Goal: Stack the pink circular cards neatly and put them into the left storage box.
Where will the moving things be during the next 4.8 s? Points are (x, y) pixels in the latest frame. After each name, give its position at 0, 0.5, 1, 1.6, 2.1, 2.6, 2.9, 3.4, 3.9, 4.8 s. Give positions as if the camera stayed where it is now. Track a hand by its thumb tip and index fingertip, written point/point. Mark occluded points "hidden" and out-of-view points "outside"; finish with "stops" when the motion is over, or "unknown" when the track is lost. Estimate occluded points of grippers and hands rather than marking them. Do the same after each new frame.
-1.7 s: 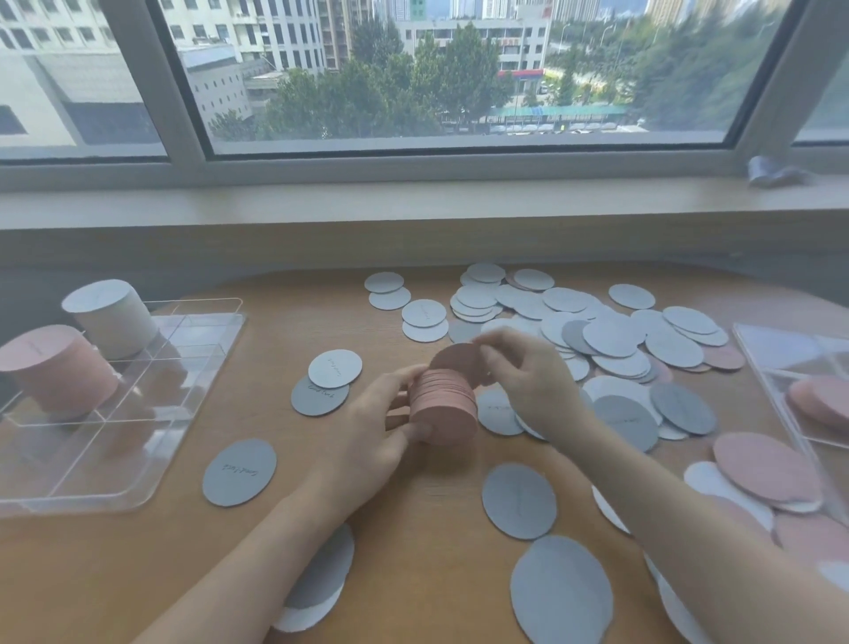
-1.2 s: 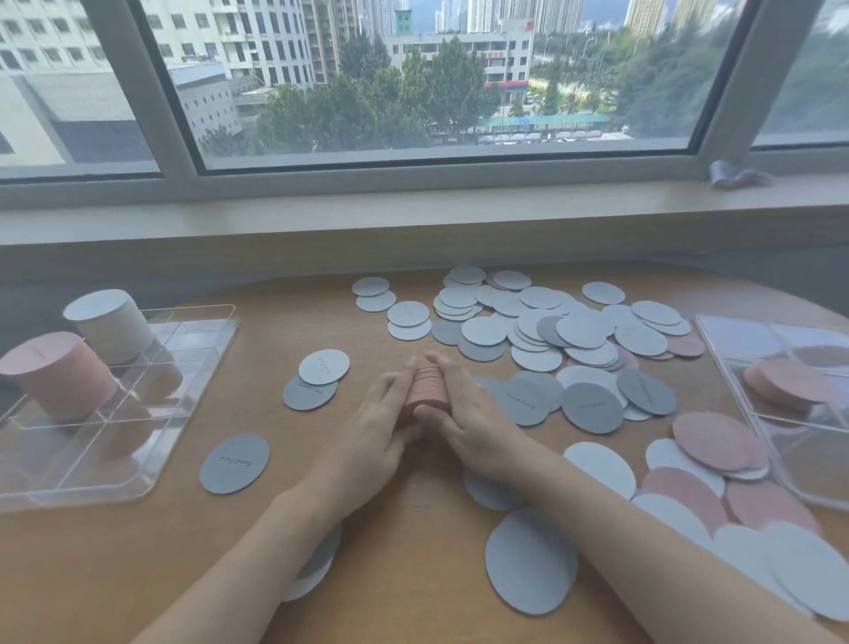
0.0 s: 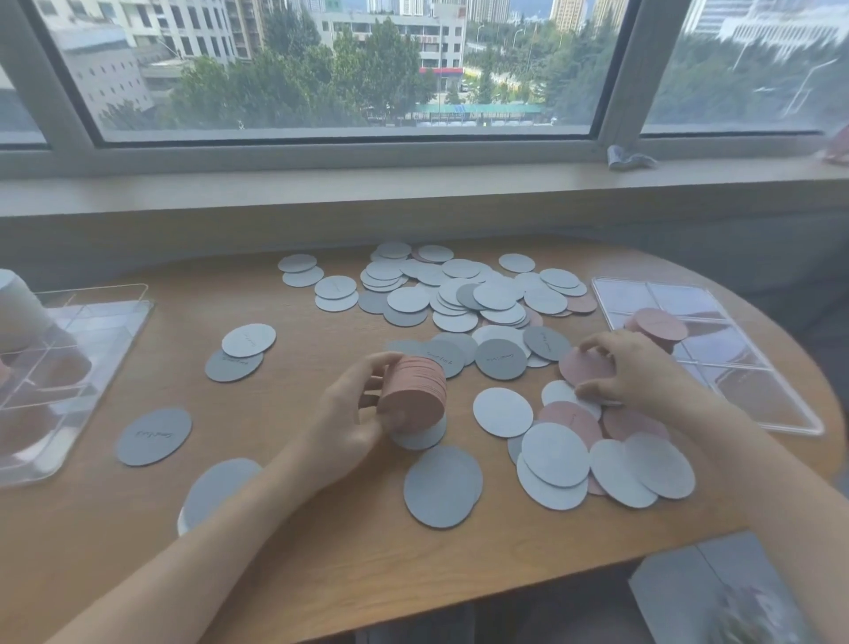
stack of pink round cards: (413, 394) (402, 400) (393, 394) (385, 391) stops
pair of pink round cards: (588, 368) (547, 332) (422, 348) hidden hidden hidden hidden hidden hidden hidden
pair of pink round cards: (569, 422) (569, 422) (569, 422) (569, 422) (571, 418) (514, 389) (466, 348) (394, 347) hidden hidden
pink round card: (634, 425) (634, 425) (634, 425) (634, 425) (634, 425) (634, 425) (634, 425) (634, 425) (634, 425) (613, 418)
left hand: (400, 413)/(403, 359) (390, 423)/(391, 369) (379, 415)/(366, 346) (376, 413)/(373, 357) (375, 415)/(373, 362) (375, 416)/(373, 362) (375, 415)/(373, 362) (376, 413)/(356, 341) (374, 412)/(366, 344) (373, 415)/(366, 361)
right hand: (576, 394)/(581, 351) (537, 329)/(550, 279) (436, 358)/(412, 336) (393, 385)/(397, 335) (576, 435)/(548, 412) (511, 366)/(501, 355) (471, 327)/(461, 309) (415, 333)/(402, 321) (394, 367)/(383, 334) (607, 411)/(616, 404)

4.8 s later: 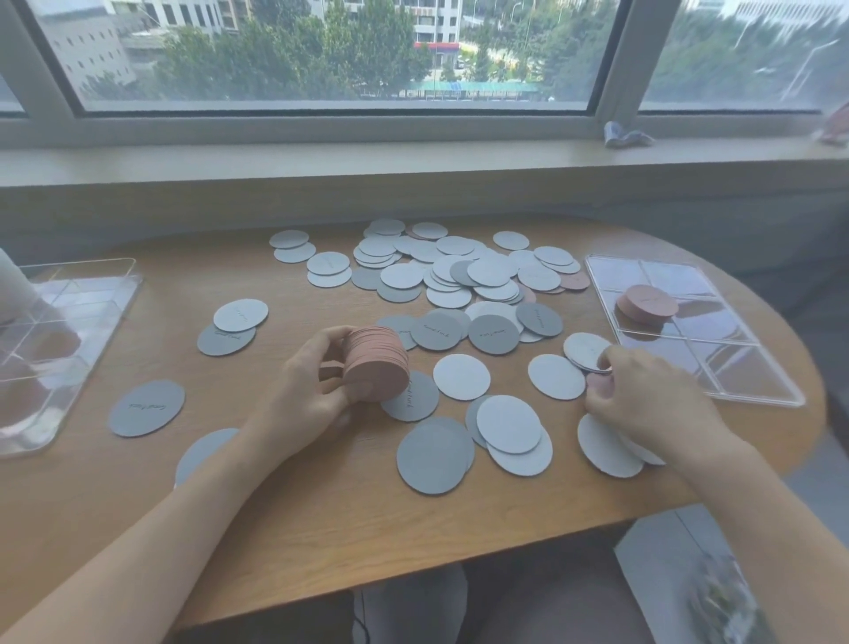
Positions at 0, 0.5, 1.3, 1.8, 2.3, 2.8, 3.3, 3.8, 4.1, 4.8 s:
stack of pink round cards: (375, 364) (376, 365) (375, 361) (376, 361) (376, 360) (376, 358) (376, 358) (374, 357) (371, 354) (341, 333)
pink round card: (604, 388) (466, 321) hidden hidden hidden hidden hidden hidden hidden hidden
pink round card: (527, 295) (527, 295) (527, 295) (522, 292) (519, 289) (499, 276) (461, 291) (391, 303) (364, 321) hidden
left hand: (367, 386)/(359, 332) (370, 388)/(360, 332) (372, 386)/(360, 330) (372, 387)/(361, 332) (371, 384)/(361, 328) (372, 383)/(362, 328) (372, 384)/(362, 327) (370, 385)/(357, 325) (375, 380)/(349, 312) (346, 359)/(318, 306)
right hand: (598, 381)/(607, 375) (499, 303)/(478, 300) (425, 323)/(412, 324) (536, 296)/(537, 294) (501, 305)/(515, 290) (479, 289)/(486, 261) (470, 295)/(451, 268) (413, 297)/(402, 282) (379, 319)/(361, 306) (518, 287)/(539, 277)

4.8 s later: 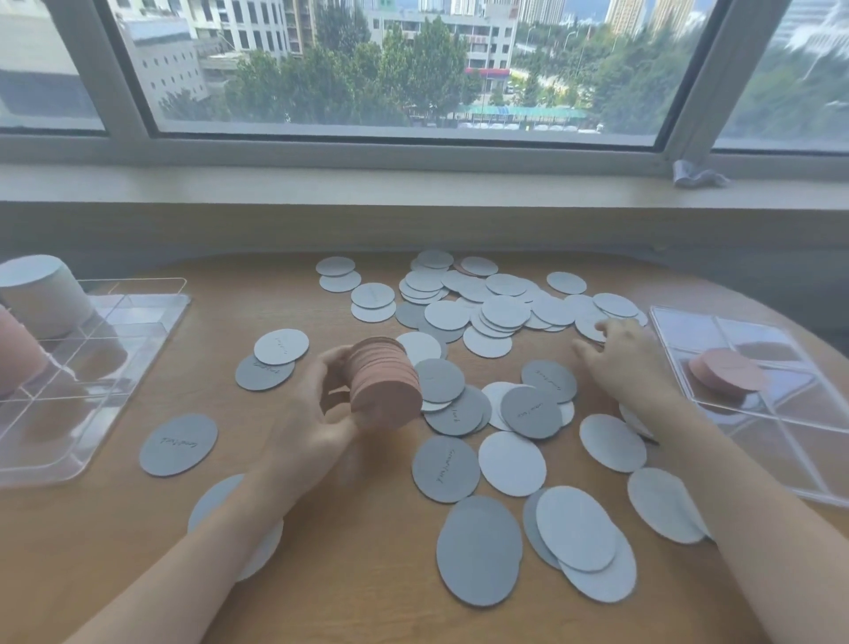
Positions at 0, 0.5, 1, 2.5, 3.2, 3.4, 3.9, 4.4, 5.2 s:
stack of pink round cards: (383, 384) (415, 412) (413, 413) (392, 402) (360, 380) (359, 383) (358, 376) (378, 391) (390, 413)
pair of pink round cards: (625, 335) (615, 334) (589, 338) hidden hidden hidden hidden hidden hidden
left hand: (386, 413)/(362, 352) (404, 444)/(403, 376) (407, 444)/(405, 374) (402, 434)/(370, 347) (373, 412)/(347, 352) (374, 415)/(345, 354) (375, 409)/(346, 347) (385, 427)/(364, 359) (400, 441)/(373, 351)
right hand: (576, 339)/(599, 329) (588, 334)/(603, 330) (566, 353)/(572, 333) (392, 383)/(389, 333) (441, 294)/(440, 284) (466, 274)/(473, 273) (464, 247)/(470, 252) (481, 256)/(470, 258) (395, 398)/(393, 347)

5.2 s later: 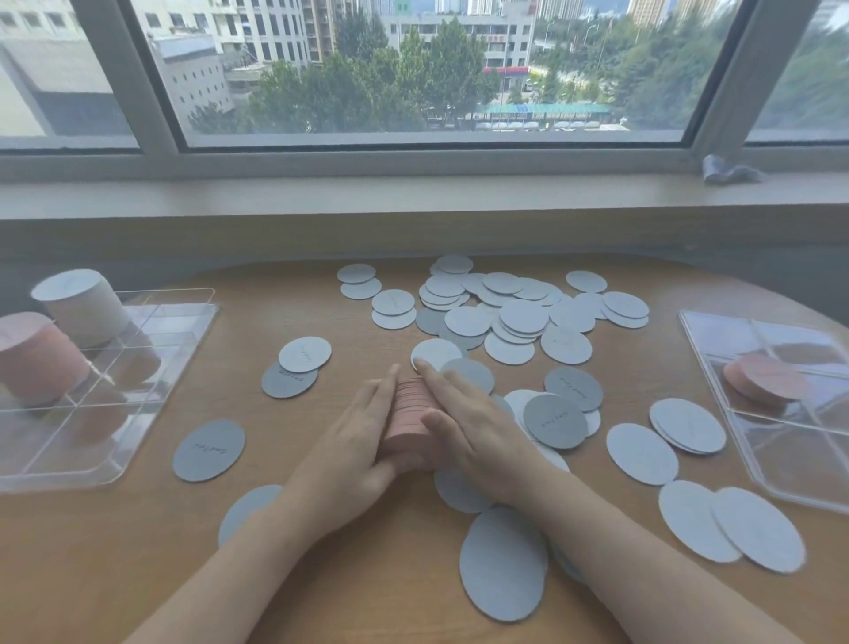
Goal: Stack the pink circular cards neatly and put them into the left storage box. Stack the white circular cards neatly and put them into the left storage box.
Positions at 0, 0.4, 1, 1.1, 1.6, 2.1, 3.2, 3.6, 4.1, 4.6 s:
stack of pink round cards: (414, 421) (414, 419) (415, 420) (409, 424) (400, 422) (394, 436) (274, 380) (124, 332) (127, 355) (122, 357)
left hand: (425, 449)/(397, 359) (431, 471)/(392, 356) (404, 452)/(396, 374) (413, 463)/(397, 374) (406, 462)/(390, 383) (394, 479)/(382, 400) (269, 405)/(236, 357) (70, 332)/(88, 327) (73, 350)/(85, 377) (221, 558)/(234, 494)
right hand: (420, 407)/(417, 355) (400, 446)/(411, 359) (404, 454)/(412, 364) (402, 453)/(412, 363) (423, 455)/(431, 365) (495, 448)/(496, 402) (288, 370)/(280, 346) (149, 308)/(128, 311) (151, 317)/(155, 340) (237, 543)/(236, 501)

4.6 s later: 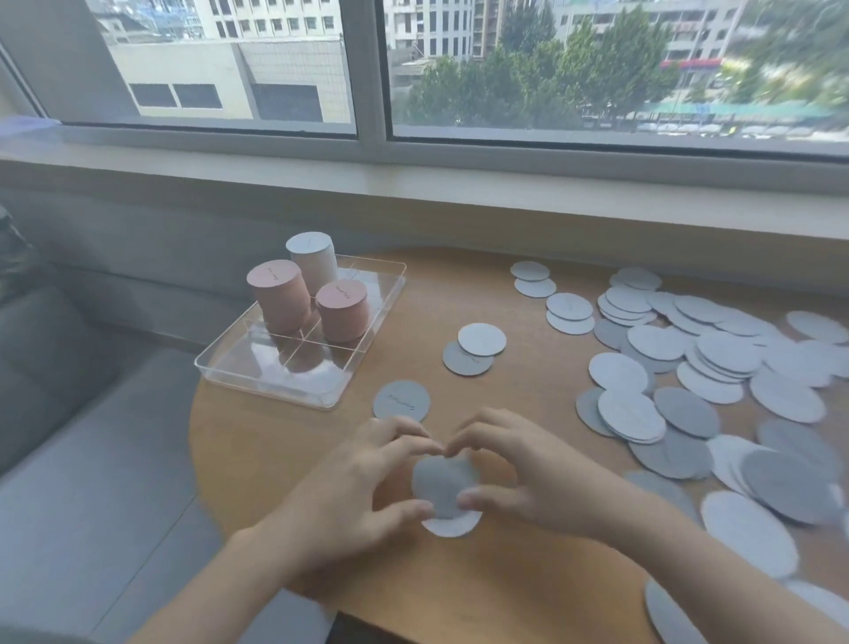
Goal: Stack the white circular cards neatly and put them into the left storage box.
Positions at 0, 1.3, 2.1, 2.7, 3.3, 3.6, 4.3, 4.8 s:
stack of white round cards: (451, 520) (589, 398) (583, 403) (600, 416) (603, 413) (601, 412) (574, 408) (577, 404)
gray round card: (444, 483) (428, 456) stops
white round card: (631, 413) (631, 413) (653, 396) hidden hidden hidden hidden hidden
white round card: (482, 339) (482, 339) (482, 339) (482, 339) (492, 348) (553, 383) hidden hidden
white round card: (618, 373) (618, 373) (618, 373) (618, 373) (618, 373) (618, 373) (624, 374) (635, 389)
left hand: (436, 507)/(446, 455) (584, 400)/(590, 402) (579, 404)/(591, 400) (579, 387)/(575, 381) (508, 355)/(505, 350) (551, 361)/(559, 363) (571, 410)/(591, 394) (572, 408)/(597, 393)
right hand: (454, 499)/(449, 461) (639, 392)/(635, 385) (697, 382)/(682, 391) (631, 415)/(626, 414) (630, 415)/(630, 413) (633, 415)/(620, 401) (630, 394)/(632, 355) (677, 379)/(664, 385)

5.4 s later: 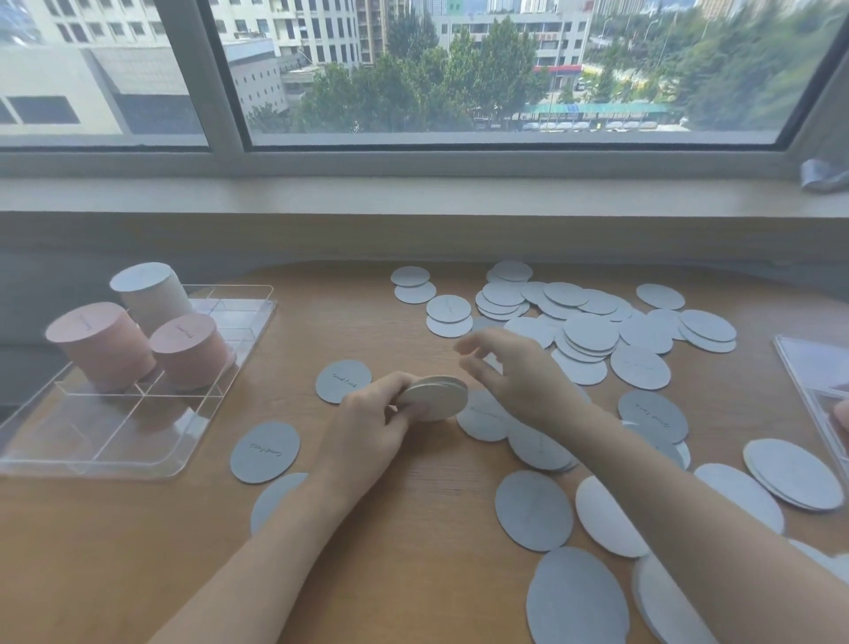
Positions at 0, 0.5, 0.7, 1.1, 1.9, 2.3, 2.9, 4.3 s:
stack of white round cards: (432, 398) (429, 396) (428, 398) (424, 394) (438, 392) (478, 372) (470, 371) (443, 366)
left hand: (420, 404)/(429, 395) (415, 402)/(424, 393) (414, 405)/(426, 395) (412, 401)/(418, 390) (432, 396)/(435, 368) (417, 301)/(408, 278) (413, 285)/(401, 293) (424, 381)/(439, 357)
right hand: (463, 356)/(455, 349) (468, 326)/(462, 324) (449, 338)/(456, 329) (466, 326)/(458, 324) (451, 399)/(438, 353) (489, 379)/(478, 356) (485, 378)/(475, 347) (492, 309)/(510, 284)

